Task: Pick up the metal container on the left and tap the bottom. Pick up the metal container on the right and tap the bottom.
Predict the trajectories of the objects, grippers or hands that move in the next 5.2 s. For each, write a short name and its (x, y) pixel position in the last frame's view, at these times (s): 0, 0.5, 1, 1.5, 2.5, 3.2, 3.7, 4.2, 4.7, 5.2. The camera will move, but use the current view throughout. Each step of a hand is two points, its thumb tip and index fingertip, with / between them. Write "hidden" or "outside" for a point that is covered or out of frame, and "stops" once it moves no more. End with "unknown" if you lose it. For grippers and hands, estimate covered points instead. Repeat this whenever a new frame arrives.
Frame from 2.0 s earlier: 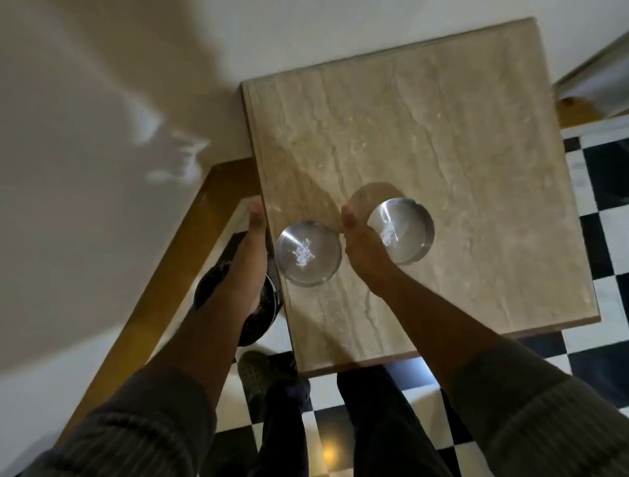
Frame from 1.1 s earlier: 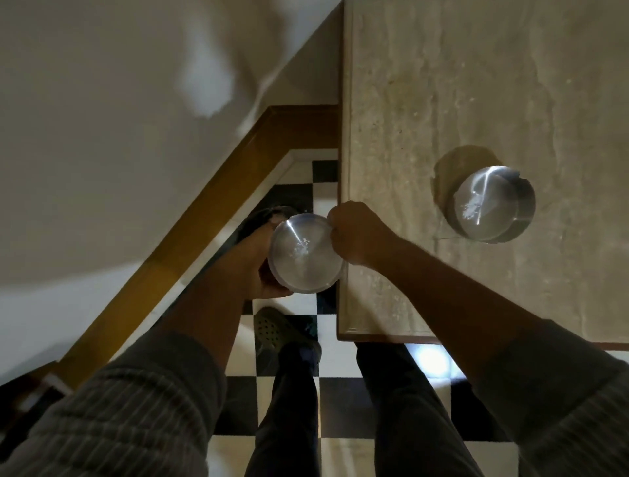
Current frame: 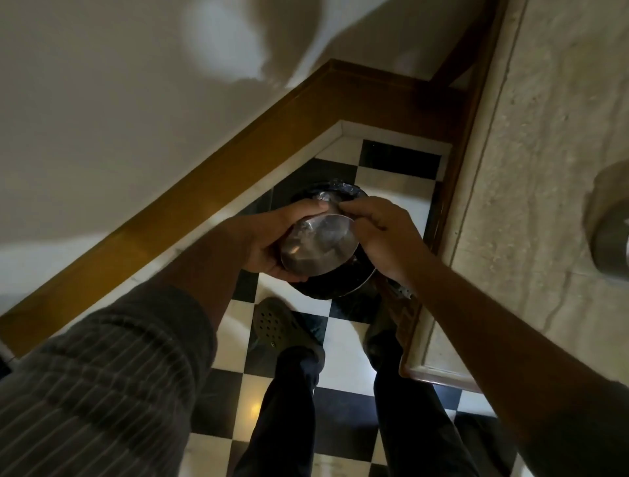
round steel ashtray: (318, 241) (332, 224) (330, 228) (335, 229) (332, 235) (359, 243) (535, 227) (549, 210) (550, 203) (544, 200)
left hand: (328, 213)/(319, 232) (346, 266)/(313, 186) (347, 268)/(306, 195) (347, 270)/(309, 191) (351, 274)/(304, 197) (322, 213)/(331, 198) (558, 173)/(529, 185) (588, 155)/(550, 166) (609, 154)/(538, 171) (582, 267)/(531, 281)
right hand: (355, 216)/(337, 204) (358, 226)/(390, 157) (337, 308)/(342, 198) (331, 313)/(351, 189) (359, 261)/(338, 220) (403, 242)/(399, 221) (579, 241)/(557, 226) (579, 250)/(577, 236) (583, 235)/(589, 236) (601, 299)/(582, 303)

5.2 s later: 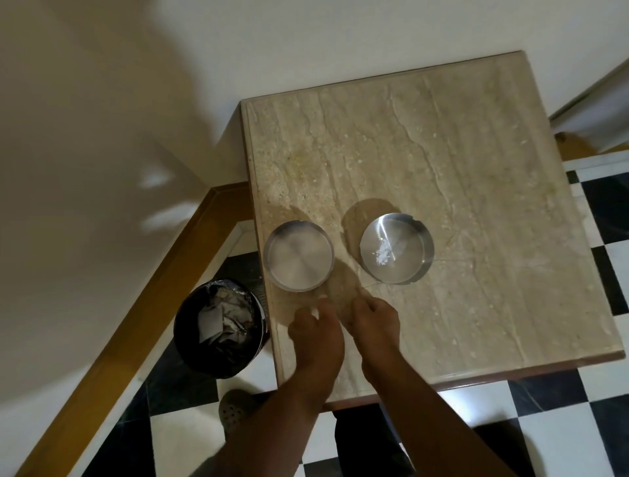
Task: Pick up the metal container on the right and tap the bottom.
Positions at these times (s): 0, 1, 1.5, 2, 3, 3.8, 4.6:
round steel ashtray: (397, 249) (385, 249) (295, 242) (194, 301) (202, 321) (217, 308) (219, 327)
left hand: (320, 291)/(325, 307) (369, 224)/(370, 231) (249, 227)/(264, 231) (162, 302)/(183, 311) (201, 324)/(209, 316) (217, 344)/(187, 291) (221, 364)/(185, 305)
right hand: (357, 303)/(345, 312) (427, 252)/(421, 251) (327, 228)/(328, 231) (202, 286)/(203, 288) (214, 318)/(193, 295) (225, 388)/(189, 319) (199, 399)/(168, 329)

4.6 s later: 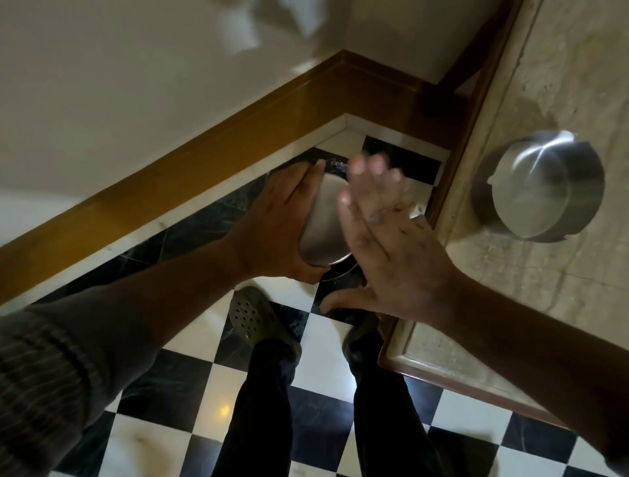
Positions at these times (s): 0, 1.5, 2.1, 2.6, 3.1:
round steel ashtray: (326, 220) (361, 166) outside outside outside
left hand: (332, 267)/(315, 171) (332, 114)/(329, 124) outside outside outside
right hand: (318, 299)/(334, 188) (417, 170)/(408, 158) outside outside outside

